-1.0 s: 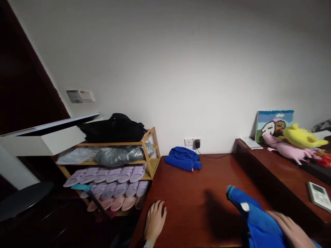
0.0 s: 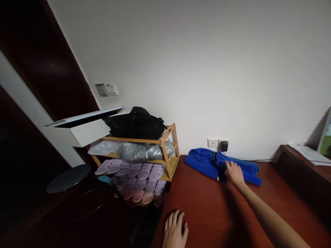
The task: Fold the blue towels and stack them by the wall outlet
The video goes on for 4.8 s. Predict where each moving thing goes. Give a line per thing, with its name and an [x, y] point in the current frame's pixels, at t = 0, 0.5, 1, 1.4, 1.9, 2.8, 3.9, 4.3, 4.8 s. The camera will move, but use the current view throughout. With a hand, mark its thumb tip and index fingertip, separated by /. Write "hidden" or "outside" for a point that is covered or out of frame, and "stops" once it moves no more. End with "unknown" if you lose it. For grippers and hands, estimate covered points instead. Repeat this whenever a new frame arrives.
blue towel: [202, 169] [197, 178] [208, 246] outside outside hidden [244, 239] outside outside
left hand: [182, 223]/[183, 213] [182, 224]/[184, 213] [200, 240]/[202, 236] outside outside outside/[116, 237] unknown
right hand: [227, 170]/[224, 162] [206, 194]/[203, 185] outside outside outside unknown

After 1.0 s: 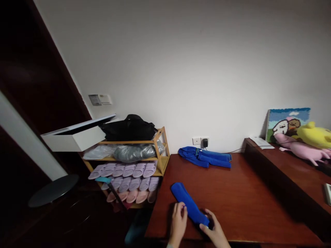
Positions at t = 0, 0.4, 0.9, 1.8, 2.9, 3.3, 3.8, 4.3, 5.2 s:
blue towel: [190, 205] [197, 214] [204, 229] [222, 239] [214, 199] [213, 209] [213, 208] [214, 206] [211, 203]
left hand: [185, 206]/[187, 205] [204, 226]/[205, 223] [206, 228]/[205, 234] [131, 209]/[128, 200] unknown
right hand: [203, 222]/[203, 209] [214, 226]/[211, 217] [217, 231]/[214, 227] [325, 209]/[321, 203] [279, 214]/[275, 213] [283, 230]/[278, 228] [262, 217]/[258, 213] [244, 204]/[243, 205] [216, 186]/[218, 178]

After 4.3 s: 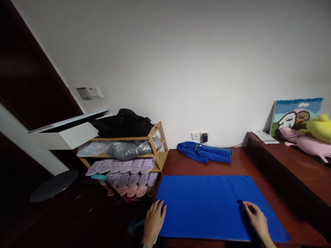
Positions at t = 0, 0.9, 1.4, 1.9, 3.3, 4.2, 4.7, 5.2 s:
left hand: [164, 206]/[165, 200] [173, 182]/[172, 174] [170, 179]/[169, 173] [166, 194]/[164, 185] [171, 187]/[170, 179] [172, 204]/[172, 193] [172, 205]/[172, 194] [174, 185]/[173, 177]
right hand: [245, 204]/[243, 204] [215, 183]/[217, 175] [245, 181]/[247, 175] [197, 189]/[198, 180] [234, 185]/[236, 177] [242, 209]/[245, 198] [264, 213]/[261, 203] [197, 188]/[198, 179]

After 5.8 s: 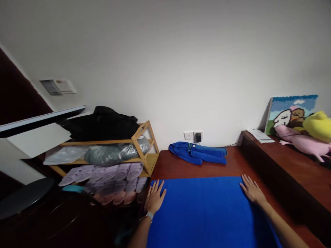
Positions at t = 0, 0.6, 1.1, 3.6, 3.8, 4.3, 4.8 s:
blue towel: [204, 210] [203, 208] [198, 203] [171, 223] [173, 227] outside [202, 218]
left hand: [165, 190]/[163, 181] [188, 195]/[189, 190] unknown
right hand: [240, 185]/[241, 176] [247, 180]/[244, 175] [248, 179]/[244, 176] [163, 182]/[163, 181] [185, 177]/[186, 175] [259, 193]/[251, 183] [225, 171]/[224, 171]

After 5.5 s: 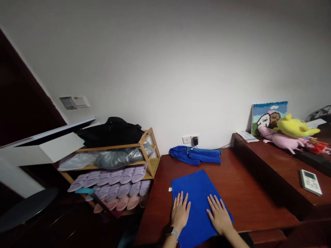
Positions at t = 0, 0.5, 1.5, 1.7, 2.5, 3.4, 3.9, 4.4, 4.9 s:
left hand: [189, 203]/[187, 193] [188, 205]/[187, 194] [192, 195]/[190, 186] [205, 186]/[204, 178] [181, 185]/[178, 178] [186, 184]/[184, 177] [180, 184]/[177, 177] [210, 184]/[208, 176] [179, 188]/[175, 181]
right hand: [206, 209]/[206, 197] [212, 201]/[215, 191] [210, 184]/[212, 177] stops

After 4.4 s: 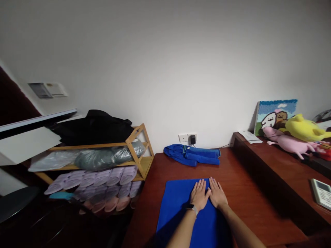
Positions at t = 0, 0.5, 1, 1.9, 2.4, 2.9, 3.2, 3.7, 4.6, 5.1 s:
left hand: [208, 189]/[205, 180] [173, 193]/[169, 184] [206, 198]/[204, 187] [171, 206]/[166, 195] [212, 211]/[211, 197] [178, 219]/[171, 205] [176, 219]/[170, 206] [188, 218]/[183, 204] [171, 214]/[164, 202] [171, 215]/[165, 202]
right hand: [209, 188]/[210, 179] [209, 188]/[210, 179] [209, 195]/[211, 185] [211, 208]/[213, 196] [213, 214]/[213, 200] [212, 212]/[215, 199] [215, 218]/[217, 204] [216, 227]/[216, 210] stops

